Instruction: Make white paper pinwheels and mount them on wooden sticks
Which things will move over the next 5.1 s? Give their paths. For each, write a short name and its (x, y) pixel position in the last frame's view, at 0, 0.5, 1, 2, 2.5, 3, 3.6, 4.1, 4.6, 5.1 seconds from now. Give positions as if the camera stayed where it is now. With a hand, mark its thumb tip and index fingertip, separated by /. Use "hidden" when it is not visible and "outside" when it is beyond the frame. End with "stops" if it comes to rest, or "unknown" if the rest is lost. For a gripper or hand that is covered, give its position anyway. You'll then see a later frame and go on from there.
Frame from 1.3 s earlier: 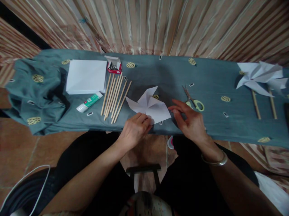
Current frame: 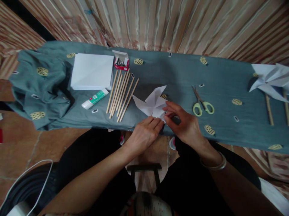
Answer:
right hand: (166, 117)/(164, 102) (164, 117)/(157, 105) (164, 110)/(162, 98) (164, 110)/(161, 98) (164, 110)/(162, 99) (165, 111)/(163, 99) (163, 112)/(162, 99) (163, 110)/(165, 95) (163, 110)/(164, 94) (158, 114)/(152, 99)

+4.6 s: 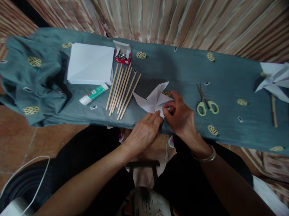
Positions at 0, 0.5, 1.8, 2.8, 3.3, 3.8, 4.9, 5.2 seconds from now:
white paper pinwheel: (156, 105) (155, 106) (154, 105) (157, 103) (156, 99) (161, 100) (165, 103) (169, 107)
left hand: (158, 125)/(163, 122) (158, 125)/(162, 123) (137, 112)/(140, 113) (155, 101)/(158, 102) (161, 103)/(152, 95) (164, 102)/(157, 97) (165, 104)/(159, 99) (176, 110)/(168, 104)
right hand: (166, 108)/(168, 91) (161, 112)/(155, 96) (161, 120)/(153, 103) (162, 110)/(161, 91) (163, 121)/(169, 95) (167, 121)/(183, 90) unknown

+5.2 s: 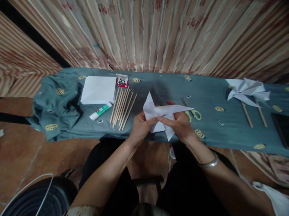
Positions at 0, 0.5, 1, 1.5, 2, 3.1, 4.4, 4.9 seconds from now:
white paper pinwheel: (159, 116) (160, 116) (160, 116) (160, 115) (159, 114) (146, 112) (72, 94) (72, 95)
left hand: (163, 118)/(157, 114) (162, 118)/(157, 114) (163, 118)/(158, 115) (162, 118)/(158, 114) (158, 116)/(154, 112) (144, 111)/(140, 108) (71, 96)/(69, 91) (70, 97)/(68, 90)
right hand: (157, 117)/(165, 102) (159, 116)/(162, 111) (159, 116)/(162, 111) (159, 116)/(161, 110) (163, 112)/(162, 107) unknown

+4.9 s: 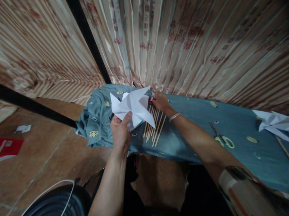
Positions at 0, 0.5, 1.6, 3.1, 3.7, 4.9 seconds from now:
white paper pinwheel: (132, 110) (135, 110) (180, 117) (195, 127) stops
left hand: (134, 112)/(127, 105) (137, 111)/(130, 106) (182, 118)/(175, 113) (200, 130)/(190, 123) (199, 131)/(190, 124) (197, 132)/(191, 125)
right hand: (154, 100)/(154, 91) (157, 96)/(158, 91) (190, 138)/(187, 136) (198, 133)/(198, 132) stops

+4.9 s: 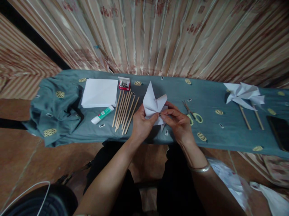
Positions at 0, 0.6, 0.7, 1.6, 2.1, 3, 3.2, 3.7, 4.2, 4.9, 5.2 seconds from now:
white paper pinwheel: (158, 110) (157, 111) (157, 112) (159, 114) stops
left hand: (159, 114)/(155, 108) (161, 116)/(155, 110) (160, 116)/(155, 110) (160, 118)/(157, 116) stops
right hand: (161, 115)/(162, 114) (160, 116)/(163, 112) (159, 116)/(164, 107) (160, 117)/(167, 101) (160, 117)/(167, 102) (159, 118)/(165, 103) (159, 118)/(164, 104) (158, 118)/(164, 106) stops

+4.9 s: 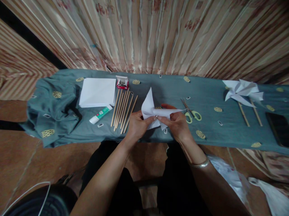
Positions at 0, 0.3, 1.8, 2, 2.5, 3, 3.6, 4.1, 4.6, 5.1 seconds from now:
white paper pinwheel: (157, 115) (157, 113) (158, 114) (159, 114) (160, 115) (160, 115) (151, 109) (110, 95) (90, 98) (89, 95)
small metal thumbtack: (157, 116) (157, 115) (158, 116) (159, 116) (160, 118) (161, 117) (151, 110) (111, 96) (90, 99) (90, 96)
left hand: (158, 117)/(155, 115) (158, 116)/(156, 113) (159, 116)/(155, 112) (160, 117)/(156, 113) (162, 118)/(158, 115) (163, 118)/(160, 114) (154, 111)/(148, 107) (116, 98)/(109, 94) (94, 99)/(87, 96) (92, 97)/(87, 92)
right hand: (156, 117)/(161, 106) (157, 115)/(162, 105) (159, 116)/(163, 108) (160, 116)/(164, 109) (161, 117)/(163, 112) (162, 117)/(164, 109) (173, 111)/(174, 103) (156, 120)/(151, 118) (134, 116)/(129, 115) (137, 102)/(136, 98)

